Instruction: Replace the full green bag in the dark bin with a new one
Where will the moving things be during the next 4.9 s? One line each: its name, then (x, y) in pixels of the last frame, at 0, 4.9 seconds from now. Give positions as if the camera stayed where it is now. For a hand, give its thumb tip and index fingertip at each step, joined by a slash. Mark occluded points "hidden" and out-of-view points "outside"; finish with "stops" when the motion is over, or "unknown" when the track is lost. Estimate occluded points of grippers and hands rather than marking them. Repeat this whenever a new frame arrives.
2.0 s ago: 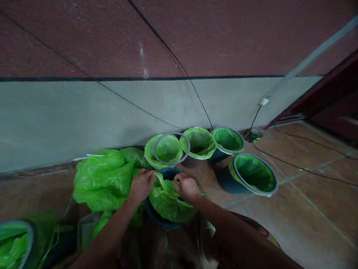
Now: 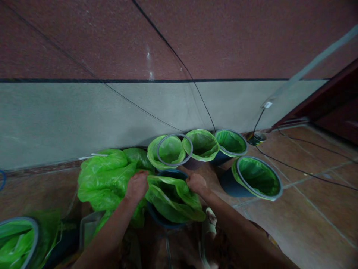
left hand: (144, 180)/(149, 176) (137, 197)/(142, 199)

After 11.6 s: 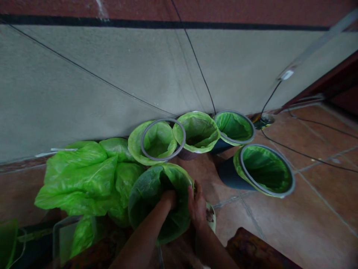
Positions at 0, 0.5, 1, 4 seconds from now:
green plastic bin liner: (161, 202) (161, 203) (161, 203) (156, 210)
left hand: (181, 195)/(177, 193) (177, 181)/(177, 184) (172, 187)/(167, 185) (162, 183)/(162, 185)
right hand: (192, 187)/(195, 181) (178, 175)/(178, 170) (193, 179)/(195, 173) (187, 173)/(183, 171)

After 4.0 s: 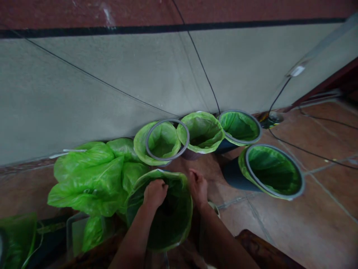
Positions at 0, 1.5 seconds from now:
left hand: (166, 182)/(166, 184) (161, 176)/(165, 168)
right hand: (191, 173)/(187, 172) (177, 180)/(176, 173)

